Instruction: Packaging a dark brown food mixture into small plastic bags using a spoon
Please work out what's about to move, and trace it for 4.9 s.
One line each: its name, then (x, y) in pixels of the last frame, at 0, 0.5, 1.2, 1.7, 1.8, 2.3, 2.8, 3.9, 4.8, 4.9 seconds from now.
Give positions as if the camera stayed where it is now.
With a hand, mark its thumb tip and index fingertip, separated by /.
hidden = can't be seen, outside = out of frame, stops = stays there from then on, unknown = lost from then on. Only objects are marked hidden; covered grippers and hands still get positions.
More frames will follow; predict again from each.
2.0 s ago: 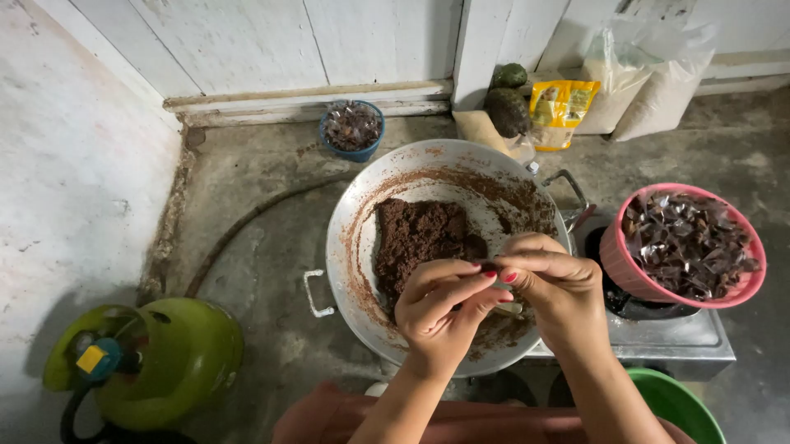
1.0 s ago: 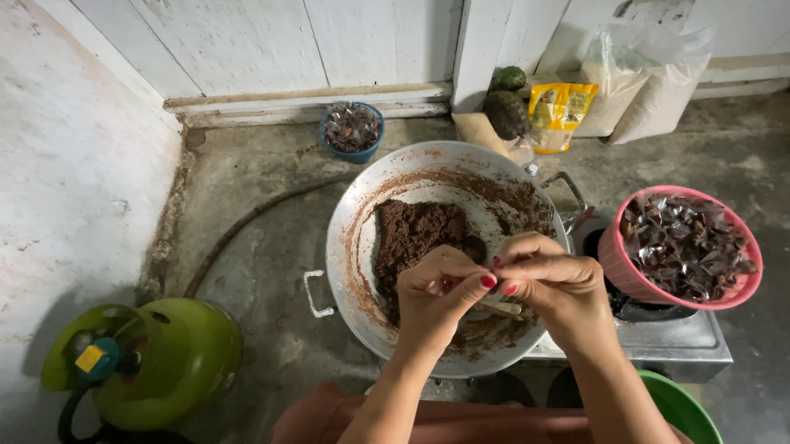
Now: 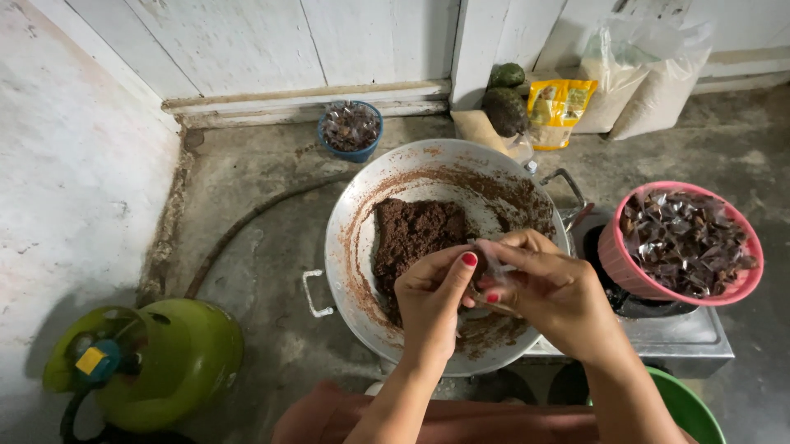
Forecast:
left hand: (469, 261)/(474, 251) (474, 271)/(482, 261) (479, 274)/(488, 260) (480, 275)/(488, 264) (480, 274)/(489, 262) (484, 275)/(488, 261) (469, 273)/(478, 264) (479, 275)/(481, 265) (493, 273)/(484, 267) (491, 272)/(484, 267)
right hand: (489, 296)/(487, 246) (500, 300)/(494, 259) (508, 294)/(501, 261) (515, 287)/(502, 266) (510, 285)/(502, 267) (510, 285)/(503, 263) (496, 303)/(490, 259) (509, 288)/(488, 263) (498, 285)/(499, 262) (497, 286)/(499, 259)

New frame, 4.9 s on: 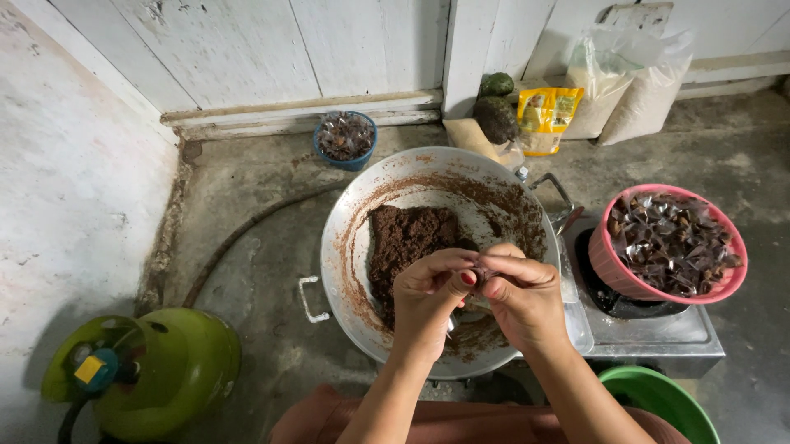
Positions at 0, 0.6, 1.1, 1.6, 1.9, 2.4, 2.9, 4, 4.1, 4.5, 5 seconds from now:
small clear plastic wrapper with brown mixture: (480, 275) (476, 274) (478, 272) (470, 273) (466, 278) (472, 278) (474, 272) (458, 268) (459, 268) (469, 271) (476, 278)
left hand: (477, 270)/(471, 266) (471, 267)/(466, 264) (473, 265)/(469, 264) (463, 258)/(472, 261) (459, 256)/(468, 255) (468, 263)/(469, 261) (465, 263)/(468, 257) (432, 252)/(449, 245) (435, 254)/(457, 249) (461, 276)/(471, 261) (465, 278)/(476, 269)
right hand: (485, 284)/(487, 259) (487, 284)/(483, 259) (512, 262)/(482, 254) (508, 255)/(481, 253) (468, 278)/(474, 258) (475, 276)/(481, 262) (479, 276)/(483, 261) (467, 271)/(469, 269) (470, 266)/(473, 263) (474, 279)/(491, 253) (484, 283)/(504, 259)

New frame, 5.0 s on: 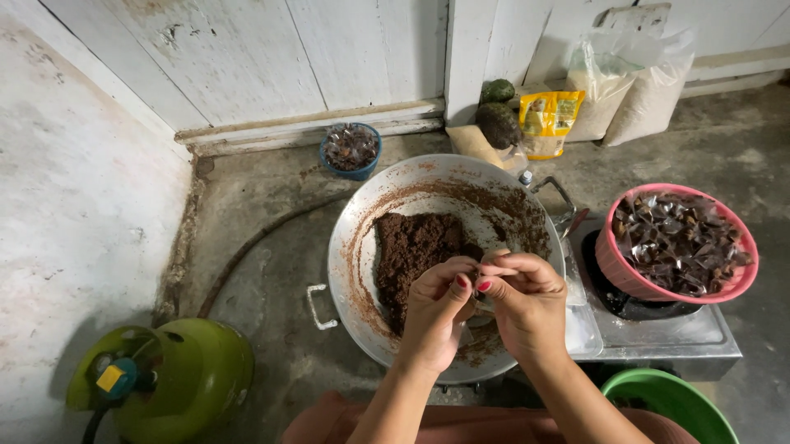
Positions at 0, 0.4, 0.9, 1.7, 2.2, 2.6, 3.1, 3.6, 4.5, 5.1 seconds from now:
small clear plastic wrapper with brown mixture: (476, 281) (472, 279) (531, 302) hidden hidden hidden hidden hidden hidden hidden
small clear plastic wrapper: (456, 329) (462, 331) (477, 330) (512, 341) (533, 348) (484, 301) (482, 280) (444, 238) (419, 241) (430, 248)
metal spoon: hidden hidden hidden (499, 302) hidden hidden hidden (493, 312) (443, 302) (472, 275)
left hand: (465, 281)/(476, 272) (456, 275)/(465, 268) (471, 255)/(476, 241) (519, 346)/(509, 374) (525, 366)/(540, 317) (481, 313)/(481, 274) (485, 274)/(470, 237) (436, 234)/(439, 232) (401, 224)/(396, 217) (419, 230)/(425, 237)
right hand: (485, 286)/(504, 262) (477, 294)/(477, 250) (530, 318)/(539, 288) (639, 426)/(635, 422) (563, 398)/(577, 353) (480, 338)/(491, 312) (485, 276)/(486, 269) (526, 324)/(530, 323) (442, 303)/(440, 302) (459, 298)/(454, 301)

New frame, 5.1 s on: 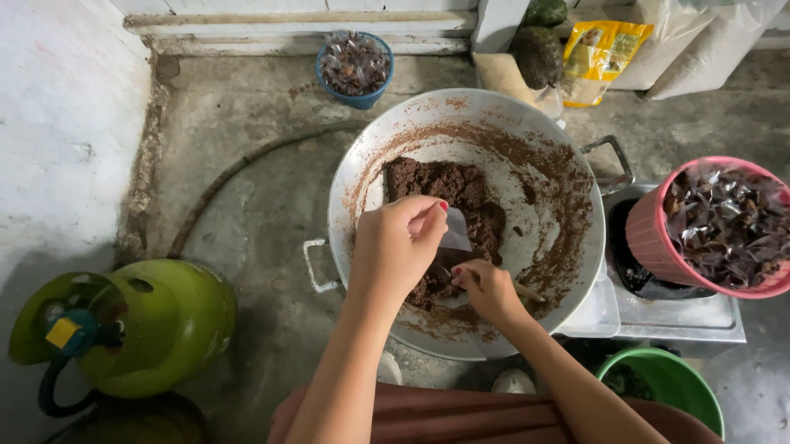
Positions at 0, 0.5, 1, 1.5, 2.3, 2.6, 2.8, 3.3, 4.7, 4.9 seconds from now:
small clear plastic wrapper: (453, 229) (433, 214) (460, 209) (455, 202) (461, 203) (447, 194) (462, 197) (472, 208) (482, 227) (483, 228)
metal spoon: (480, 245) (519, 222) (545, 222) (546, 237) (538, 248) (538, 236) (464, 254) (456, 273) (563, 247) (560, 253)
left hand: (441, 204)/(447, 213) (412, 197)/(427, 194) (437, 213)/(435, 168) (436, 209)/(434, 172) (434, 208)/(450, 186) (418, 195)/(428, 176) (426, 198)/(440, 174) (441, 206)/(457, 189) (451, 216)/(469, 203) (455, 218)/(474, 211)
right hand: (461, 269)/(455, 271) (568, 207)/(551, 212) (635, 220)/(607, 225) (617, 261)/(585, 244) (579, 295)/(566, 304) (574, 239)/(561, 239) (473, 266)/(471, 266) (461, 263)/(461, 264) (645, 251)/(619, 252) (629, 269)/(600, 268)

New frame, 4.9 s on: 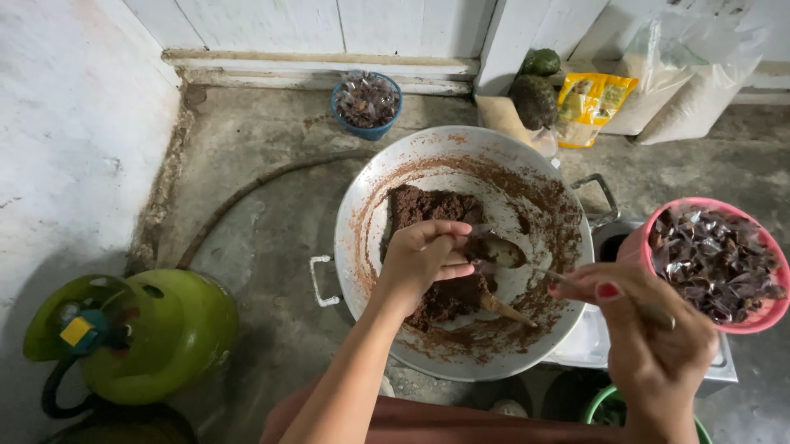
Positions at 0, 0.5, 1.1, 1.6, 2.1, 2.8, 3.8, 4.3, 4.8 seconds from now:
small clear plastic wrapper: (479, 249) (481, 249) (475, 238) (475, 243) (482, 245) (479, 244) (495, 280) (495, 274) (497, 269)
metal spoon: (547, 273) (541, 282) (509, 275) (527, 282) (524, 279) (469, 291) hidden hidden hidden
left hand: (454, 239)/(471, 233) (451, 237)/(468, 229) (452, 234)/(465, 228) (451, 237)/(469, 227) (452, 236)/(468, 228) (449, 247)/(468, 230) (487, 278)/(506, 267) (468, 267)/(490, 252) (472, 267)/(489, 255)
right hand: (603, 284)/(579, 284) (576, 318)/(572, 312) (531, 323)/(515, 302) (568, 325)/(543, 307) (550, 324)/(540, 310) (485, 290)/(476, 288) (557, 275)/(496, 262) (529, 286)/(560, 249) (512, 280)/(513, 276)

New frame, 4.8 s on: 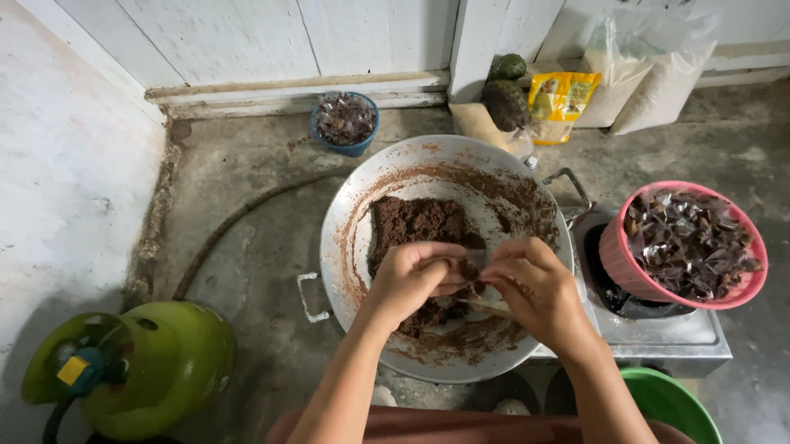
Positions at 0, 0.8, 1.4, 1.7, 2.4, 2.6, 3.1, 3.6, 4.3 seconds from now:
small clear plastic wrapper: (470, 268) (475, 275) (473, 265) (472, 265) (479, 271) (470, 279) (469, 264) (468, 274) (479, 287)
left hand: (447, 268)/(463, 255) (477, 287)/(467, 228) (471, 276)/(465, 227) (468, 272)/(463, 229) (459, 261)/(467, 256) (457, 263)/(465, 261) (470, 270)/(473, 247) (468, 285)/(462, 223) (477, 284)/(472, 236)
right hand: (484, 277)/(485, 273) (479, 271)/(484, 261) (486, 278)/(492, 266) (485, 275)/(488, 272) (483, 283)/(485, 255) (470, 287)/(468, 269) (475, 269)/(471, 264) (469, 270)/(466, 261) (483, 280)/(484, 274)

